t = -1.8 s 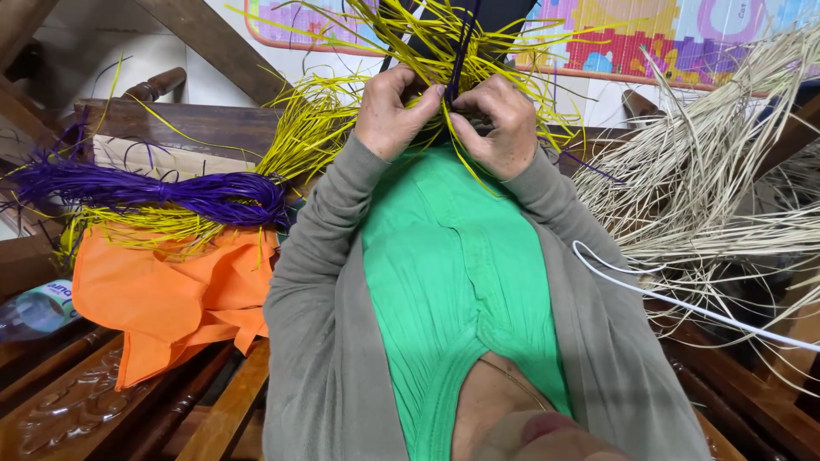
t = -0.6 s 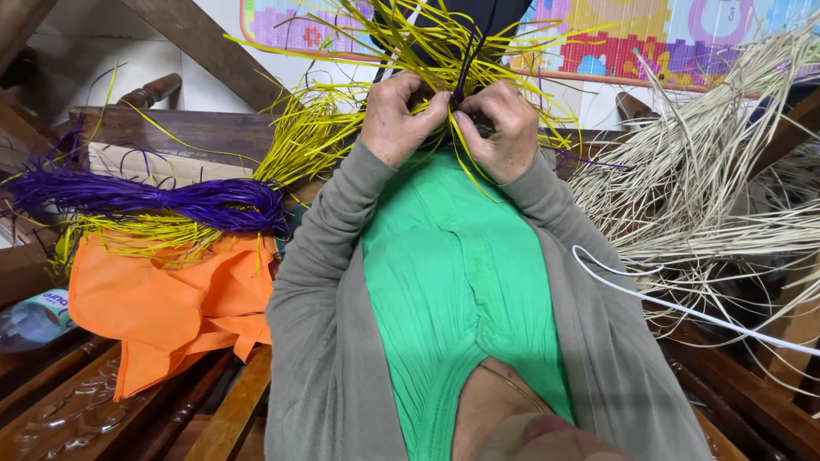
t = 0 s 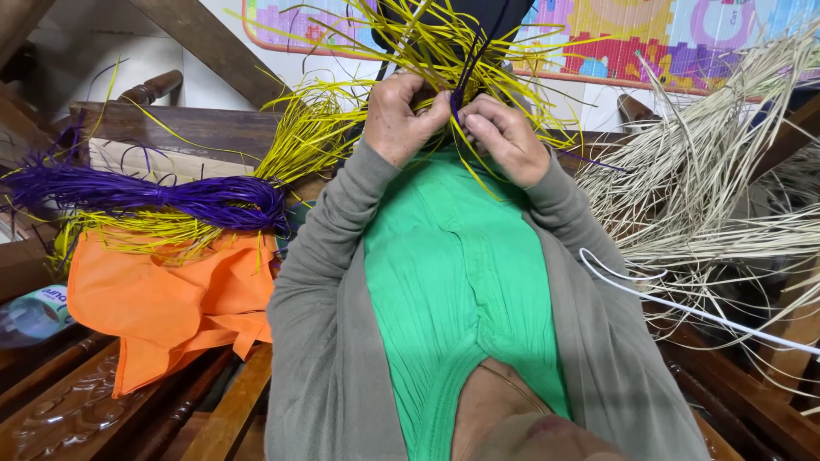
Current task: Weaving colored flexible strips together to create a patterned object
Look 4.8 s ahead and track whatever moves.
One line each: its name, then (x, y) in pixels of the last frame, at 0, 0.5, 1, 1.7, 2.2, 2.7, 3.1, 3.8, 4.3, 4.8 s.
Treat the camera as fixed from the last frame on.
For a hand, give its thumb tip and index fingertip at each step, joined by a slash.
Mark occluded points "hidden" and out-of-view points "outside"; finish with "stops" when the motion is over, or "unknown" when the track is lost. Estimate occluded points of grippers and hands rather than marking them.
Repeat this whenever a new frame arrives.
yellow and purple woven strip piece: (455, 93) (456, 92) (456, 82) (450, 73) (451, 72) (450, 72) (449, 74) (452, 78) (446, 78) (438, 82)
left hand: (444, 97)/(429, 99) (444, 104)/(438, 97) (449, 99)/(444, 94) (441, 88)/(428, 94) (443, 83)/(436, 95) (438, 92)/(435, 91) (439, 91)/(436, 84) (440, 98)/(444, 89) (438, 94)/(436, 96) (422, 93)/(417, 92)
right hand: (468, 124)/(460, 126) (475, 101)/(464, 95) (470, 88)/(451, 67) (465, 83)/(459, 72) (464, 102)/(461, 95) (461, 98)/(460, 92) (454, 89)/(454, 73) (460, 98)/(457, 87) (456, 100)/(453, 94) (442, 100)/(457, 76)

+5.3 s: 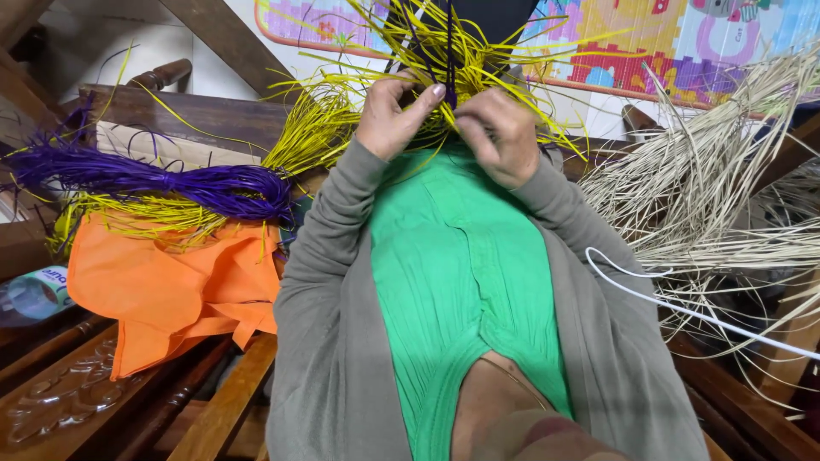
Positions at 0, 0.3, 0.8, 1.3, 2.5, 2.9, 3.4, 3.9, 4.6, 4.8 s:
yellow and purple woven strip piece: (450, 90) (447, 91) (437, 91) (443, 92) (443, 89) (444, 97) (434, 101) (438, 104) (429, 103) (431, 98)
left hand: (437, 92)/(433, 97) (435, 94)/(431, 98) (423, 85)/(414, 97) (438, 105)/(431, 95) (426, 87)/(414, 86) (427, 102)/(420, 111) (403, 111)/(412, 100) (368, 116)/(374, 114) (413, 103)/(408, 97) (411, 105)/(407, 101)
right hand: (456, 121)/(460, 113) (454, 113)/(458, 108) (445, 129)/(451, 111) (451, 128)/(447, 112) (478, 97)/(484, 89) (403, 170)/(381, 157) (415, 165)/(399, 150) (445, 132)/(437, 123) stops

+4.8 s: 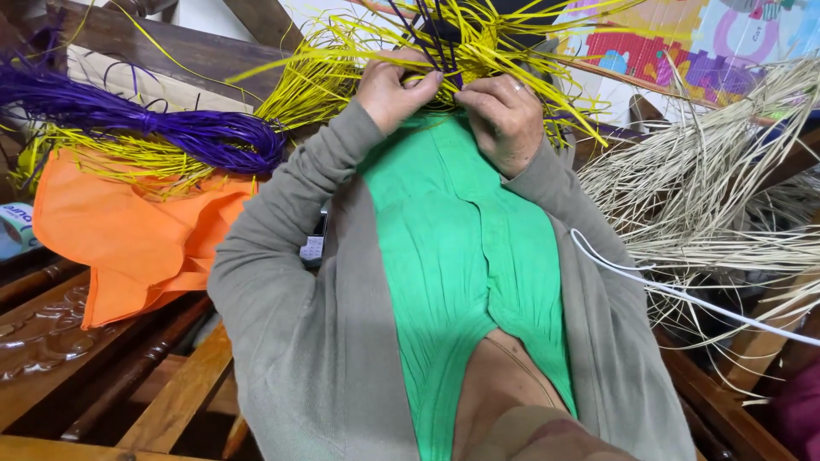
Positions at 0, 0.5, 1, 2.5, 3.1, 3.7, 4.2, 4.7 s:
left hand: (434, 79)/(428, 73) (441, 89)/(438, 84) (442, 80)/(448, 71) (454, 97)/(456, 92) (456, 95)/(451, 87) (452, 98)/(453, 95) (453, 100)/(452, 90) (456, 97)/(455, 88)
right hand: (468, 107)/(460, 96) (456, 90)/(452, 68) (462, 109)/(462, 99) (474, 120)/(476, 111) (477, 81)/(470, 77) (473, 90)/(468, 82) (469, 91)/(472, 85) (471, 89)/(472, 79)

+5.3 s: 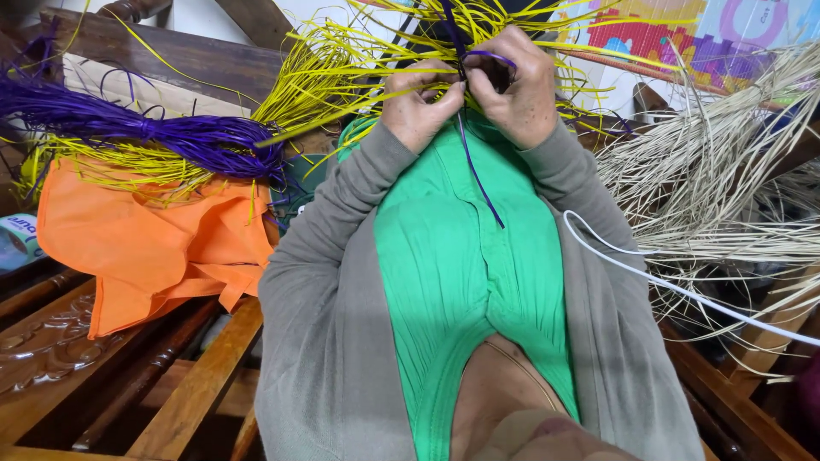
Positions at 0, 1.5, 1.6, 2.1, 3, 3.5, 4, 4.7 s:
left hand: (459, 90)/(457, 79) (461, 70)/(452, 60) (461, 74)/(454, 65) (466, 80)/(459, 75) (464, 84)/(465, 75) (458, 79)/(456, 75) stops
right hand: (473, 71)/(472, 59) (502, 97)/(499, 87) (499, 91)/(493, 81) (481, 103)/(479, 108) (476, 118)/(484, 117) (492, 119)/(489, 116) (486, 74)/(470, 69) (492, 87)/(485, 68)

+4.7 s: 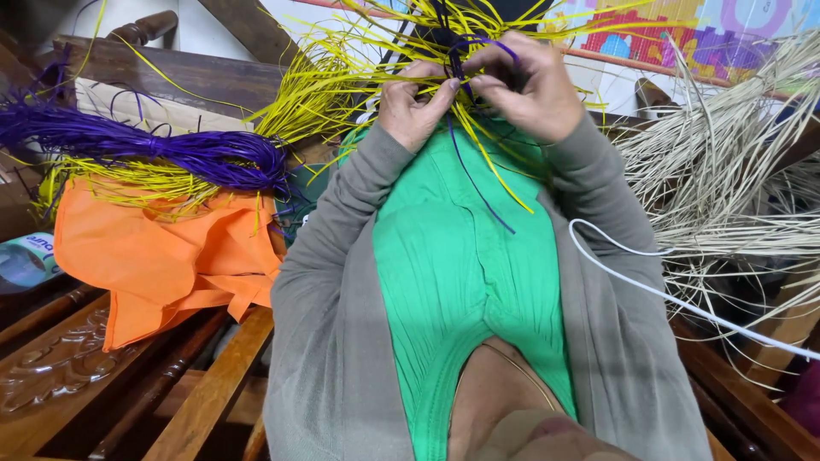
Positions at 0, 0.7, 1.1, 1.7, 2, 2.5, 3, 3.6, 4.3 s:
yellow and purple woven strip piece: (460, 69) (455, 73) (460, 79) (464, 84) (465, 78) (466, 84) (466, 85) (465, 83) (457, 85)
left hand: (451, 86)/(445, 82) (450, 91)/(446, 82) (447, 79)/(446, 83) (453, 91)/(448, 84) (453, 86)/(448, 82) (454, 89)/(450, 79) (458, 92)/(454, 83) stops
right hand: (481, 86)/(472, 68) (465, 72)/(462, 63) (471, 108)/(471, 97) (478, 123)/(478, 112) (485, 108)/(494, 98) (481, 104)/(485, 96) (475, 114)/(469, 104) (482, 87)/(474, 82) (470, 84)/(469, 73)

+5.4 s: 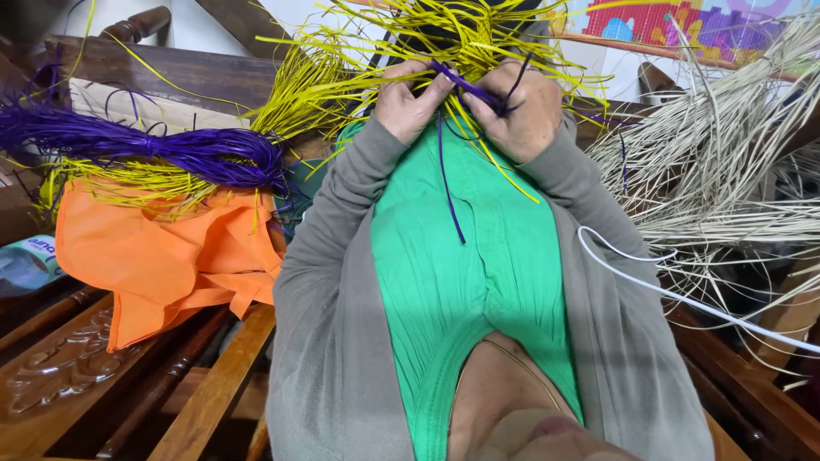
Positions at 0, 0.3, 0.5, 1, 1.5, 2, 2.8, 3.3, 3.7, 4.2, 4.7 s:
yellow and purple woven strip piece: (459, 77) (456, 74) (456, 75) (458, 69) (462, 67) (466, 58) (481, 60) (462, 58) (459, 67) (458, 59) (463, 52)
left hand: (448, 83)/(433, 71) (447, 84)/(433, 71) (445, 83)/(433, 71) (451, 82)/(453, 69) (455, 79)/(444, 71) (459, 72)/(448, 59) (464, 78)/(463, 61) (449, 68)/(439, 55) (449, 68)/(446, 66) (458, 74)/(452, 59) (442, 58)/(439, 65)
right hand: (472, 97)/(482, 95) (475, 106)/(482, 97) (470, 101)/(479, 95) (477, 80)/(473, 73) (530, 92)/(524, 59) (491, 65)/(481, 47) (487, 76)/(469, 52) (486, 71)/(484, 61) (483, 84)/(489, 75) (448, 122)/(434, 106) (496, 84)/(483, 65)

